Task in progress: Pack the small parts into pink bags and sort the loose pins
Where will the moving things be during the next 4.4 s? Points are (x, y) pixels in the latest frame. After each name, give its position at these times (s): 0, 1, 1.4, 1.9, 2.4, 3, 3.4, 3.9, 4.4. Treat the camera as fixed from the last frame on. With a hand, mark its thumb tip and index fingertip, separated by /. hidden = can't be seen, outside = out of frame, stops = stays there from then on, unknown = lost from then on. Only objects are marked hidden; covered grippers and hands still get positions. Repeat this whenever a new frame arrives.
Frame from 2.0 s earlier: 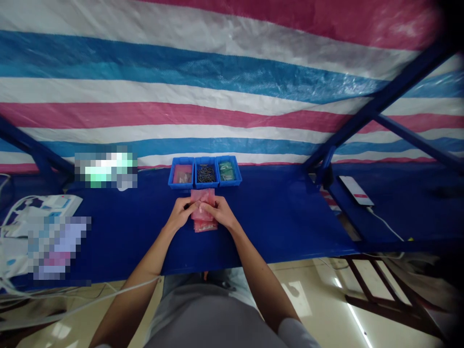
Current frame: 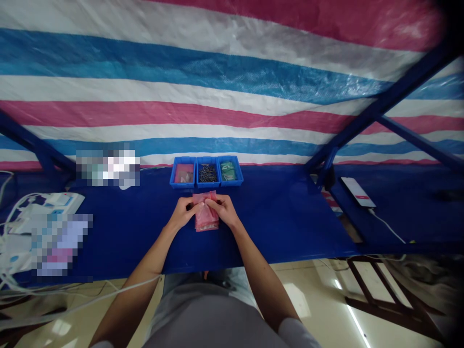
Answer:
left hand: (203, 206)/(199, 211) (202, 202)/(200, 208) (200, 201)/(198, 208) (198, 198)/(196, 206) (201, 201)/(197, 209) stops

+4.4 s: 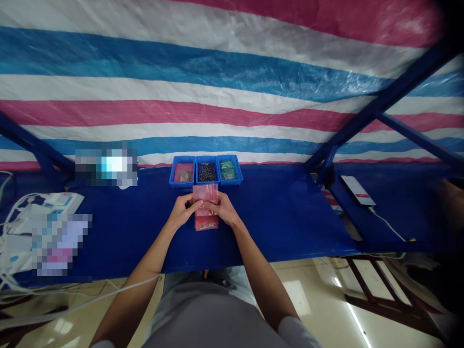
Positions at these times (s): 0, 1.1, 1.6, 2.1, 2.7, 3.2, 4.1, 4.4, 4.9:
pink plastic bag of small parts: (205, 200) (203, 203) (206, 204) (204, 204) (206, 203) (205, 203) (183, 171) stops
left hand: (202, 202)/(198, 207) (200, 201)/(198, 207) (203, 204)/(202, 207) (203, 204)/(199, 210) (202, 202)/(198, 211) (202, 202)/(200, 208) (183, 168)/(178, 170) (184, 170)/(179, 161) (189, 182)/(191, 177)
right hand: (203, 204)/(202, 197) (205, 200)/(202, 201) (205, 200)/(205, 204) (202, 203)/(202, 203) (204, 201)/(205, 206) (203, 201)/(204, 205) (219, 188)/(218, 195) (215, 198)/(220, 200) (212, 202)/(213, 195)

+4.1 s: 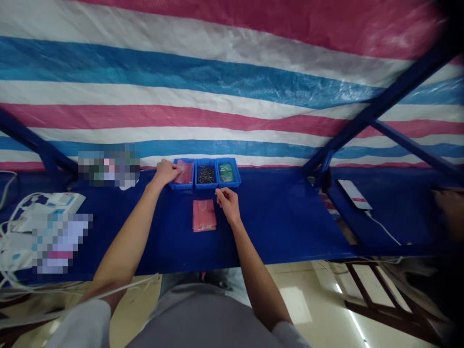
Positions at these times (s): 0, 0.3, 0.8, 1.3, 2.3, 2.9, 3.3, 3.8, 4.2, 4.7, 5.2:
pink plastic bag of small parts: (204, 216) (204, 216) (205, 215) (199, 205) (200, 198) (201, 195) (200, 198) (201, 197) (202, 197) (203, 197) (189, 178)
left hand: (183, 170)/(178, 172) (184, 172)/(179, 163) (188, 184)/(190, 179) (197, 198)/(197, 185) (191, 195)/(194, 210) (199, 199)/(198, 204) (198, 199)/(194, 205) (199, 200)/(199, 205) (200, 202)/(199, 207) (198, 199)/(195, 209) (186, 187)/(187, 190)
right hand: (217, 190)/(216, 197) (213, 200)/(218, 202) (210, 204)/(212, 197) (211, 199)/(212, 190) (211, 198)/(207, 199) (205, 199)/(205, 200) (200, 203)/(199, 200) (202, 202)/(202, 204) (203, 201)/(204, 205) (203, 201)/(201, 202) (212, 193)/(211, 192)

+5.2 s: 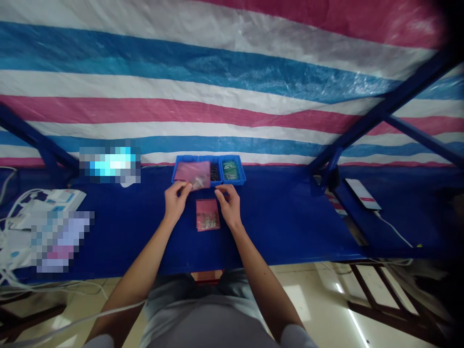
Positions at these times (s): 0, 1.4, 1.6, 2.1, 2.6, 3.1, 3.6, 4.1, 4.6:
pink plastic bag of small parts: (208, 215) (208, 215) (206, 210) (202, 197) (202, 192) (202, 193) (204, 198) (203, 201) (202, 203)
left hand: (190, 184)/(190, 187) (190, 177)/(190, 172) (195, 190)/(197, 187) (203, 197)/(200, 201) (190, 186)/(195, 196) (205, 197)/(198, 184) (205, 197)/(200, 183) (206, 196)/(205, 201) (206, 199)/(203, 206)
right hand: (217, 191)/(215, 189) (210, 202)/(211, 198) (212, 197)/(214, 192) (211, 197)/(212, 191) (212, 199)/(207, 192) (217, 195)/(210, 185) (210, 197)/(209, 194) (208, 197)/(208, 204) (208, 199)/(206, 206)

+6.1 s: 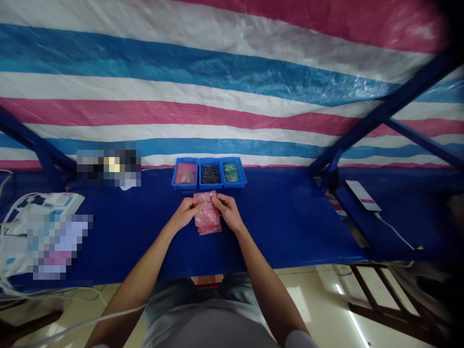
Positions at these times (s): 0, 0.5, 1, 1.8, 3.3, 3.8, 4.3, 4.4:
pink plastic bag of small parts: (207, 209) (208, 206) (181, 166) (187, 172) stops
pink plastic bag of small parts: (210, 230) (210, 230) (210, 230) (210, 230) (213, 214) (211, 214) (215, 207) (217, 207)
left hand: (206, 202)/(201, 212) (204, 197)/(200, 203) (177, 158)/(176, 163) (186, 174)/(185, 162) (201, 201)/(197, 206) (203, 201)/(195, 208) (201, 197)/(204, 194) (204, 199)/(205, 198)
right hand: (213, 199)/(215, 208) (214, 197)/(216, 206) (223, 190)/(217, 197) (222, 191)/(218, 198) (213, 199)/(216, 191) (216, 199)/(219, 199) (221, 194)/(224, 195) (221, 195)/(224, 195)

